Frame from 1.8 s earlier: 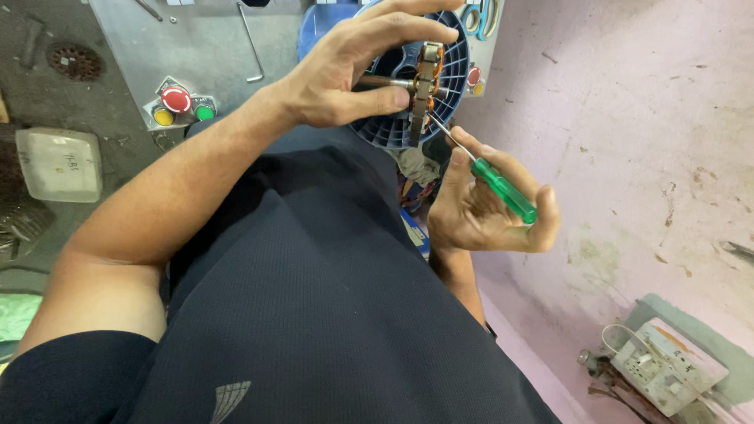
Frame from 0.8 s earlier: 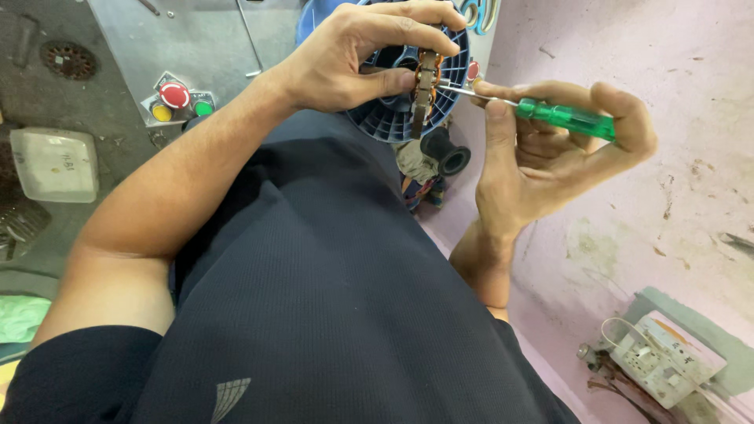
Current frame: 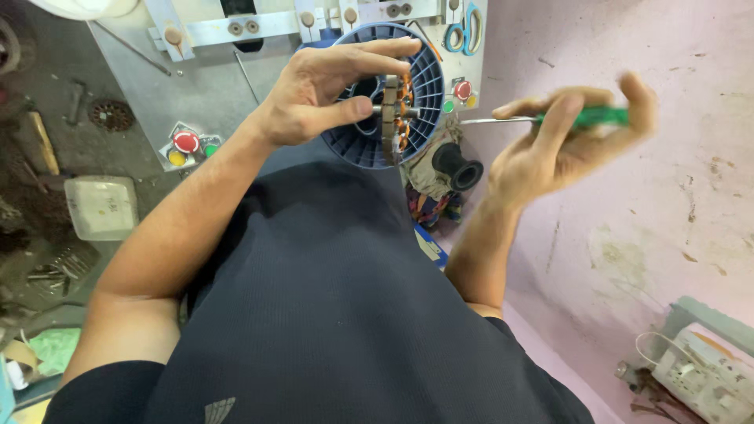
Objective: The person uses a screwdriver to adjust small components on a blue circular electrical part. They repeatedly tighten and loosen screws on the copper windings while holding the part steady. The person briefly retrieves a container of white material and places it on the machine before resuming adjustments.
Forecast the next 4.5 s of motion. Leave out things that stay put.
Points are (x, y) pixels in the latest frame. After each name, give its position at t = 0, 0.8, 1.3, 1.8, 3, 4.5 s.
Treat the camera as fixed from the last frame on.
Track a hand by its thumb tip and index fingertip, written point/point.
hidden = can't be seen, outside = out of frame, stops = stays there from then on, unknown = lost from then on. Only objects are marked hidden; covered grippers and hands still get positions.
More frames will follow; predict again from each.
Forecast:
copper-wound stator with shaft: (396, 114) (417, 102) (442, 96) (442, 96) (376, 103) (367, 103)
green-handled screwdriver: (549, 118) (458, 64) (510, 107) (478, 152) (430, 149) (442, 102)
small white insulation paper piece: hidden hidden (467, 92) (427, 120) (392, 107) hidden
left hand: (373, 111)/(399, 70) (374, 70)/(394, 35) (465, 96)/(464, 78) (422, 125)/(422, 121) (373, 117)/(392, 76) (364, 119)/(383, 43)
right hand: (557, 91)/(601, 80) (448, 55)/(456, 49) (468, 89)/(468, 79) (431, 122)/(439, 114) (396, 114)/(399, 107) (425, 100)/(454, 39)

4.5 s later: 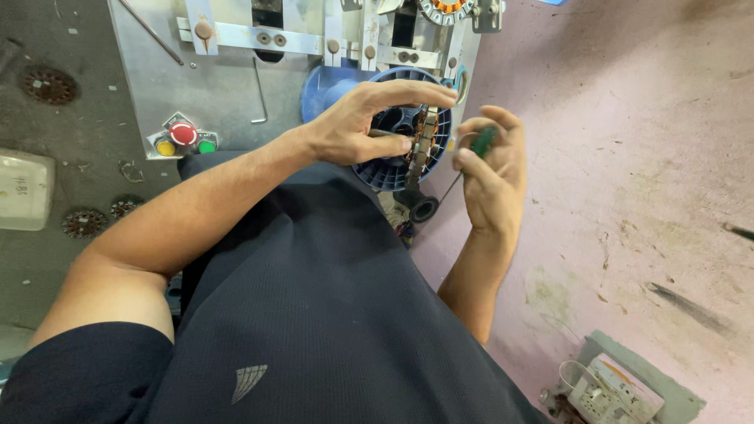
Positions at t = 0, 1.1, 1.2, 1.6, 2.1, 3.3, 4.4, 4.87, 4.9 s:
copper-wound stator with shaft: (423, 144) (427, 150) (427, 150) (426, 149) (427, 147) (428, 139) (442, 142) (453, 129) (453, 129)
green-handled screwdriver: (474, 155) (470, 194) (477, 176) (507, 159) (507, 121) (492, 174) (434, 135) (476, 150) (485, 153)
left hand: (413, 155)/(451, 104) (416, 157)/(446, 132) (418, 158)/(444, 133) (421, 147)/(446, 129) (418, 149)/(446, 128) (421, 146)/(447, 120) (423, 145)/(450, 118) (447, 141)/(460, 126) (450, 148)/(461, 135)
right hand: (463, 152)/(490, 113) (453, 174)/(493, 210) (457, 170)/(501, 193) (480, 147)/(546, 157) (477, 121)/(553, 103) (477, 160)/(537, 172) (430, 136)/(436, 125) (458, 134)/(467, 131) (467, 137)/(476, 134)

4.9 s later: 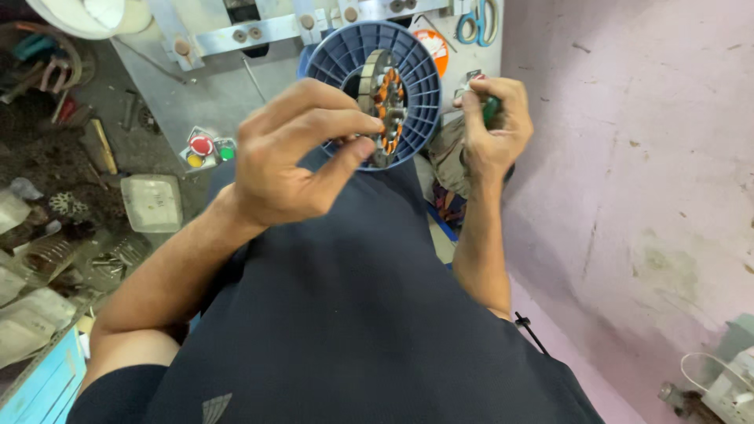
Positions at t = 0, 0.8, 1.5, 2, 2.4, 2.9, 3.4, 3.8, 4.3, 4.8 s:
copper-wound stator with shaft: (384, 106) (384, 106) (374, 114) (368, 119) (360, 123) (354, 123) (353, 120) (356, 109) (373, 110) (387, 109)
green-handled screwdriver: (490, 110) (405, 198) (424, 170) (404, 169) (401, 160) (417, 122) (419, 115) (470, 118) (433, 174) (420, 144)
small white insulation paper piece: (461, 94) (366, 184) (394, 127) (381, 125) (375, 129) (374, 130) hidden hidden hidden hidden
left hand: (368, 138)/(366, 121) (359, 171)/(365, 179) (368, 126)/(377, 84) (365, 119)/(373, 91) (360, 127)/(361, 102) (352, 144)/(356, 93) (352, 134)/(350, 99) (351, 152)/(345, 62) (378, 160)/(367, 68) (371, 121)/(375, 76)
right hand: (462, 94)/(471, 88) (375, 171)/(381, 172) (396, 133)/(401, 128) (391, 129)/(385, 124) (385, 136)/(375, 129) (374, 131)/(381, 113) (378, 126)/(381, 113) (466, 106)/(531, 61) (416, 159)/(488, 190) (402, 132)/(446, 154)

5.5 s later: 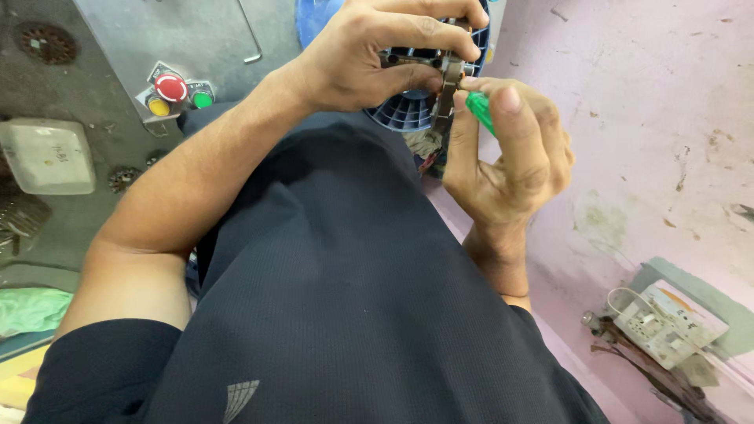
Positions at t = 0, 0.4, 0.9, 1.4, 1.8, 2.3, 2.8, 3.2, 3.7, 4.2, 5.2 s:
copper-wound stator with shaft: (451, 80) (452, 81) (452, 72) (437, 65) (446, 73) (452, 62) (452, 62) (452, 62) (439, 80) (436, 81) (414, 92)
green-handled screwdriver: (477, 104) (560, 64) (554, 117) (497, 43) (507, 49) (521, 59) (510, 162) (487, 146) (487, 141) (469, 140) (513, 71)
small white insulation paper piece: hidden hidden hidden hidden hidden (511, 40) (500, 140) (460, 121) (453, 98) (440, 102) hidden
left hand: (442, 89)/(463, 54) (433, 90)/(461, 55) (435, 91)/(469, 44) (425, 78)/(451, 44) (416, 92)/(458, 49) (489, 112)/(523, 84) (486, 146)/(498, 139) (444, 127)/(445, 121) (430, 103)/(454, 69) (429, 90)/(452, 68) (410, 96)/(455, 62)
right hand: (471, 94)/(518, 74) (519, 75)/(639, 28) (538, 95)/(662, 121) (489, 33)/(491, 19) (462, 19)/(462, 10) (509, 39)/(529, 40) (496, 132)/(522, 136) (469, 117)/(488, 108) (452, 105)/(470, 101) (446, 101)/(450, 101) (448, 92)/(463, 74)

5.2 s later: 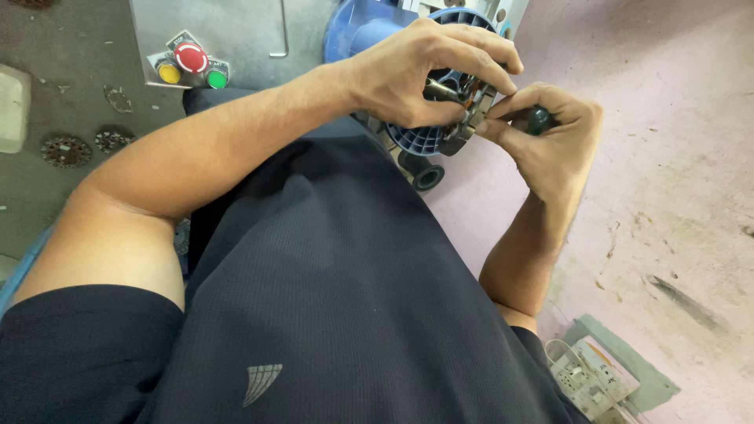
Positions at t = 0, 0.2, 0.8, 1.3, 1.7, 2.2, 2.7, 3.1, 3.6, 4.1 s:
copper-wound stator with shaft: (475, 108) (475, 114) (436, 97) (398, 65) (563, 58) stops
green-handled screwdriver: (536, 121) (525, 137) (488, 97) (469, 84) (522, 91) stops
clear plastic container of white paper pieces: (9, 111) (9, 111) (9, 111) (9, 111) (9, 111) (9, 111) (9, 111) (9, 111) (9, 111) outside
translucent plastic lid marked 11-BS: (9, 108) (9, 108) (9, 108) (9, 108) (9, 108) (9, 108) (9, 108) (9, 108) (9, 108) outside
left hand: (453, 116)/(508, 96) (458, 113)/(508, 98) (436, 103)/(501, 44) (398, 65)/(412, 38) (349, 85)/(349, 62) outside outside outside (16, 167)/outside (34, 160)/outside
right hand: (478, 124)/(496, 112) (480, 123)/(494, 110) (487, 101)/(504, 70) (482, 72)/(505, 53) (643, 60)/(745, 33) unknown

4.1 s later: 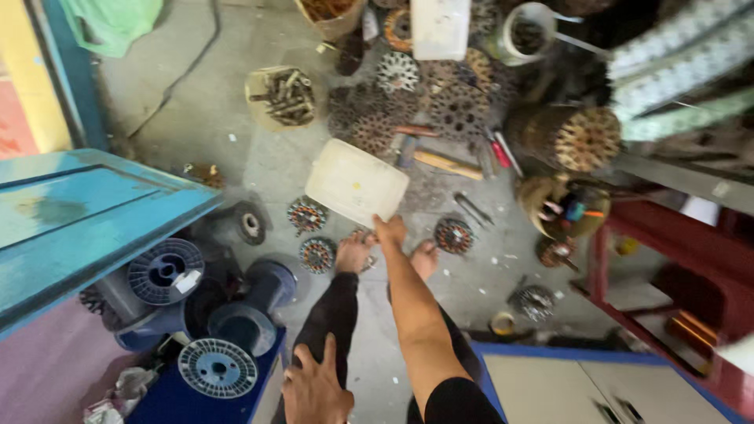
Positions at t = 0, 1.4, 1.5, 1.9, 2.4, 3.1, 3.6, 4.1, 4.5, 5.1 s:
clear plastic container of white paper pieces: (357, 184) outside hidden outside outside hidden outside outside outside outside
translucent plastic lid marked 11-BS: (357, 183) outside hidden outside hidden hidden outside outside outside outside
left hand: (337, 394)/(326, 332) outside outside outside outside outside outside outside outside outside
right hand: (371, 207)/(386, 214) outside outside outside unknown

